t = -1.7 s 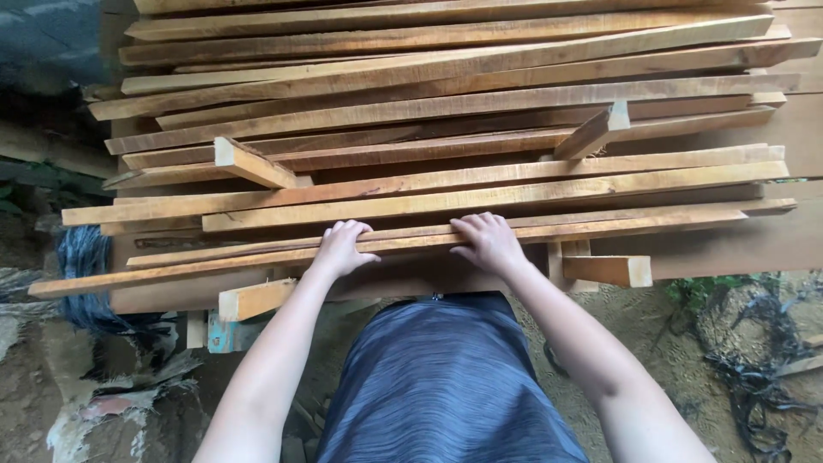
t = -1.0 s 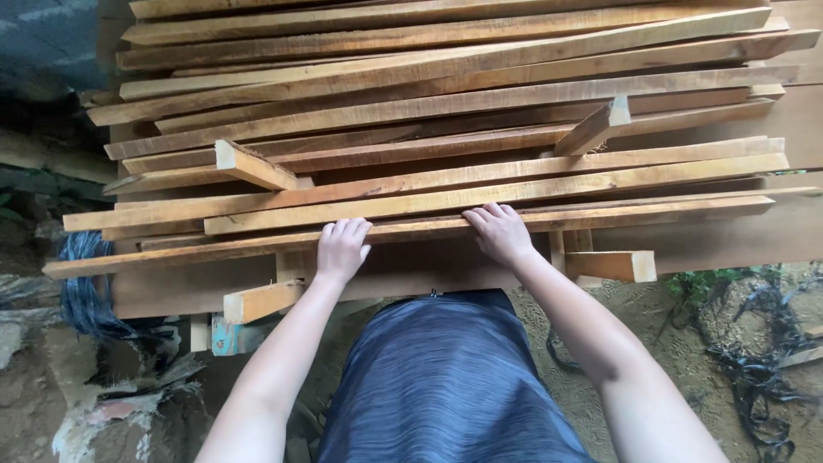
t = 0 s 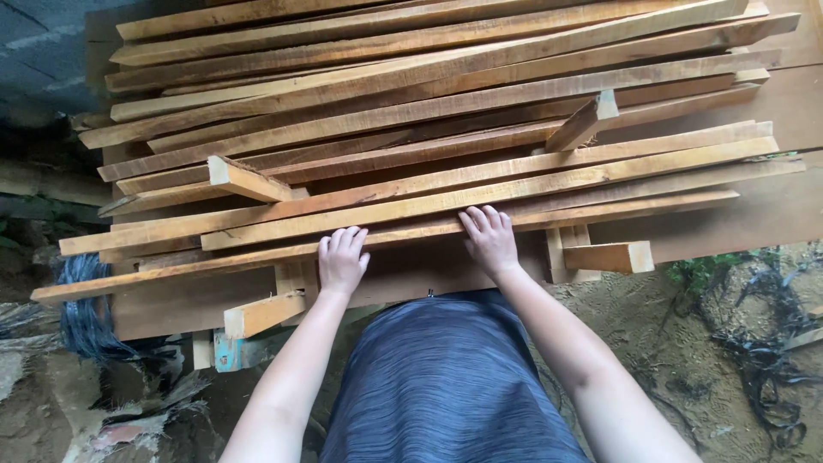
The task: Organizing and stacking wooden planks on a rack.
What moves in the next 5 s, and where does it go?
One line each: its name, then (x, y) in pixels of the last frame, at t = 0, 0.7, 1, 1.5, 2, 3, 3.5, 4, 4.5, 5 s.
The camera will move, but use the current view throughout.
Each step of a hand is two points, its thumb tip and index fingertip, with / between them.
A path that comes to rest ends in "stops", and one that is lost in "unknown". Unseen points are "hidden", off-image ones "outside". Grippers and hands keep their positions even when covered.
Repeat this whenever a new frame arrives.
long brownish wooden plank: (392, 235) (396, 229) (393, 229) (397, 224) (389, 237) (389, 237) (389, 237) (444, 222) (471, 216) (466, 224)
left hand: (367, 254)/(367, 229) (369, 245)/(366, 226) (390, 242)/(379, 196) (489, 225)/(478, 166) (533, 225)/(532, 160) (699, 203)/(704, 136) (713, 193)/(706, 146) (732, 187)/(732, 162) (753, 183)/(753, 160) (760, 184)/(763, 161)
right hand: (469, 241)/(461, 213) (469, 232)/(471, 208) (468, 228)/(474, 212) (566, 197)/(568, 166) (621, 212)/(614, 150) (779, 149)/(779, 123) outside/(757, 139) outside/(762, 135) (811, 116)/(755, 127) (761, 132)/(725, 141)

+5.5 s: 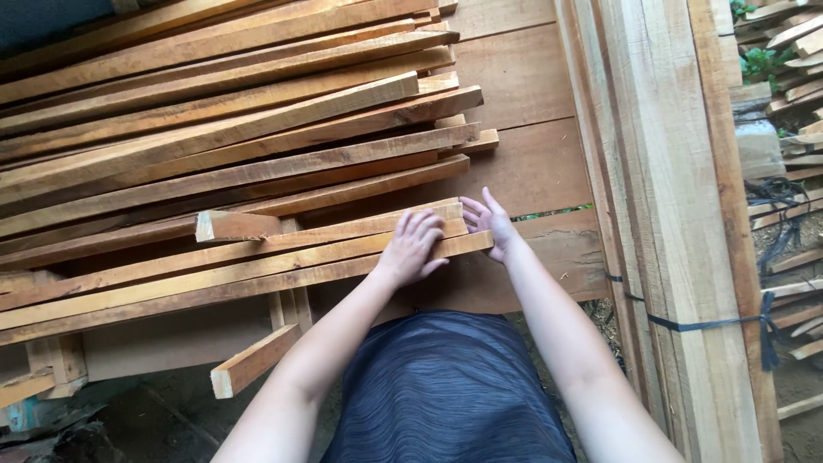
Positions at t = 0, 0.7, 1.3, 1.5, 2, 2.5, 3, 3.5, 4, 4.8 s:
long brownish wooden plank: (193, 295) (172, 305) (161, 302) stops
shorter pale yellow wooden plank: (210, 275) (210, 275) (210, 275) (210, 275) (210, 275) (210, 275) (210, 275) (207, 277) (203, 281) (189, 285)
left hand: (444, 264)/(439, 235) (403, 269)/(398, 210) (369, 265)/(364, 223) (313, 284)/(308, 258) (220, 308)/(216, 268) (222, 308)/(213, 265) (130, 318)/(104, 266) (128, 323)/(105, 266) (120, 325)/(100, 270) (123, 327)/(100, 271)
right hand: (487, 185)/(459, 197) (462, 195)/(452, 197) (366, 243)/(368, 223) (304, 285)/(306, 243) (281, 301)/(282, 245) (260, 298)/(278, 241) (93, 293)/(97, 257) (102, 316)/(96, 290) (110, 311)/(108, 290) (107, 311)/(105, 292)

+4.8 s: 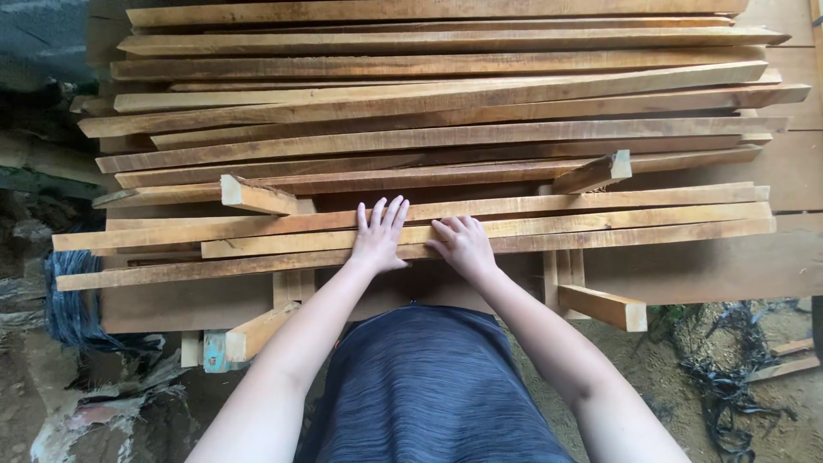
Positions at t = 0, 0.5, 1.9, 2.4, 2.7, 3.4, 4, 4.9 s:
long brownish wooden plank: (418, 251) (418, 251) (418, 251) (418, 251) (418, 251) (401, 239) (375, 225) (264, 241)
shorter pale yellow wooden plank: (489, 229) (490, 230) (460, 232) (456, 221) (456, 221) (444, 209) (424, 202) (304, 219)
long orange-streaked wooden plank: (411, 212) (411, 212) (411, 212) (411, 212) (411, 212) (386, 200) (360, 190) (260, 210)
left hand: (403, 267)/(404, 202) (403, 268)/(404, 204) (397, 265)/(407, 207) (399, 265)/(401, 219) (407, 243)/(407, 254) (371, 211)/(382, 222) (350, 281)/(361, 275) (170, 278)/(183, 246)
right hand: (428, 243)/(432, 222) (426, 241)/(425, 230) (447, 265)/(440, 208) (433, 247)/(438, 193) (419, 209)/(447, 202) (422, 210)/(435, 205) (367, 193)/(362, 177) (155, 244)/(206, 219)

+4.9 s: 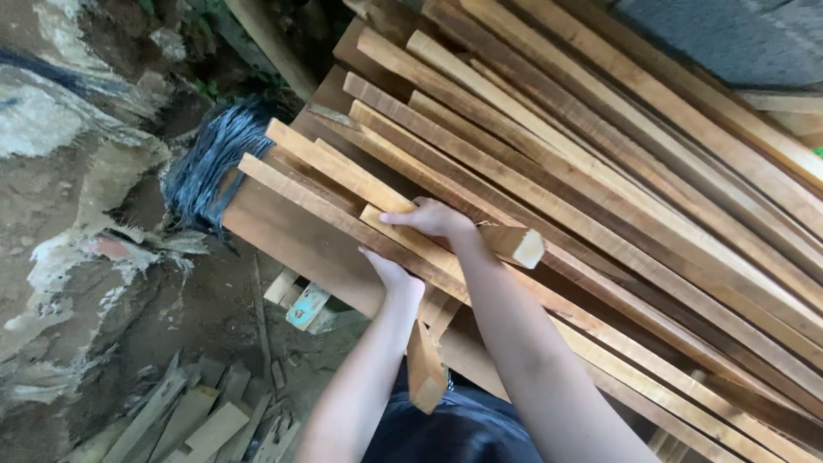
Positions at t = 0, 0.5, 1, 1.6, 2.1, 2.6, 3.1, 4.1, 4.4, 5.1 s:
long brownish wooden plank: (495, 309) (483, 302) (483, 301) (482, 305) (485, 311) (487, 315) (486, 313) (588, 413) (607, 425) (658, 449)
shorter pale yellow wooden plank: (559, 331) (549, 322) (546, 320) (544, 323) (548, 328) (550, 333) (548, 333) (645, 432) (667, 447) (724, 454)
long orange-streaked wooden plank: (508, 277) (498, 266) (495, 263) (493, 267) (497, 272) (499, 276) (499, 277) (610, 379) (629, 391) (677, 416)
left hand: (360, 250)/(381, 222) (365, 249)/(384, 232) (370, 248)/(385, 233) (351, 222)/(357, 212) (337, 226)/(347, 216) (324, 235)/(342, 222) (391, 217)/(371, 237) outside/(669, 409) (707, 437)/(645, 409) (720, 438)/(649, 407)
right hand: (384, 221)/(416, 214) (383, 206)/(406, 207) (362, 220)/(386, 170) (355, 216)/(381, 193) (364, 205)/(384, 203) (363, 205)/(390, 206) (377, 203)/(396, 212) outside/(644, 453) outside/(666, 450) outside/(687, 460)

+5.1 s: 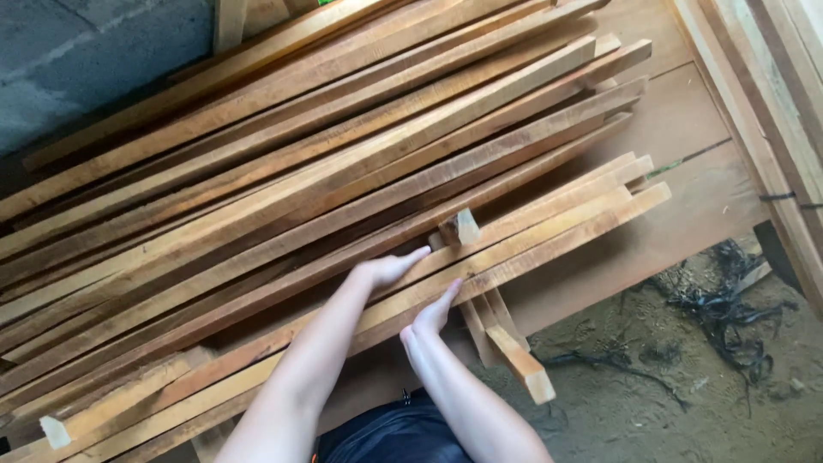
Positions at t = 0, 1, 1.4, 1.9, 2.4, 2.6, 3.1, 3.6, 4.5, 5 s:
long brownish wooden plank: (366, 338) (315, 391) (335, 343) (346, 327) (336, 303) stops
shorter pale yellow wooden plank: (411, 274) (349, 351) (365, 312) (374, 296) (363, 272) stops
long orange-streaked wooden plank: (350, 302) (289, 356) (313, 309) (325, 290) (312, 268) stops
left hand: (427, 249)/(409, 269) (315, 396)/(273, 335) (303, 379)/(276, 325) (299, 379)/(275, 327) (295, 379)/(272, 324) (293, 376)/(271, 322) (194, 413)/(174, 387) outside outside outside
right hand: (462, 268)/(439, 283) (317, 408)/(349, 337) (350, 369)/(312, 306) (341, 376)/(302, 316) (337, 373)/(299, 314) (336, 371)/(297, 313) (214, 445)/(205, 426) outside outside outside

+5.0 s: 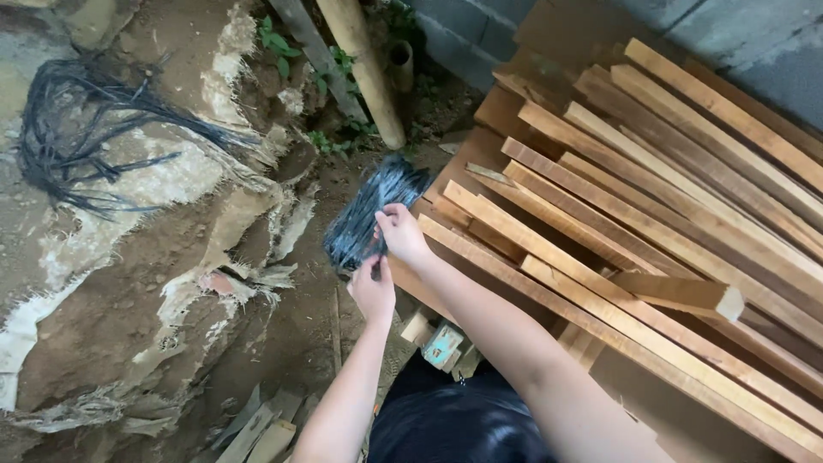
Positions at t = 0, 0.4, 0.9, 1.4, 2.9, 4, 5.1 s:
long brownish wooden plank: (624, 343) (624, 343) (624, 343) (607, 350) (610, 362) (620, 354) (648, 363)
shorter pale yellow wooden plank: (688, 360) (688, 360) (688, 360) (679, 378) (677, 374) (687, 364) (720, 380)
long orange-streaked wooden plank: (630, 302) (630, 302) (630, 302) (617, 316) (612, 322) (622, 316) (654, 324)
strip of black plastic twine: (381, 244) (442, 194) (579, 238) (576, 263) (534, 240) (608, 276) (591, 270)
left hand: (386, 258)/(381, 259) (425, 292)/(425, 290) (549, 277)/(511, 287) (559, 275)/(536, 283) (491, 272)/(502, 268) (493, 267)/(502, 264) (514, 313)/(522, 320)
right hand: (376, 214)/(382, 211) (459, 200)/(454, 199) (562, 243)/(584, 245) (554, 268)/(562, 271) (540, 247)/(529, 252) (529, 252)/(528, 248) (569, 254)/(568, 255)

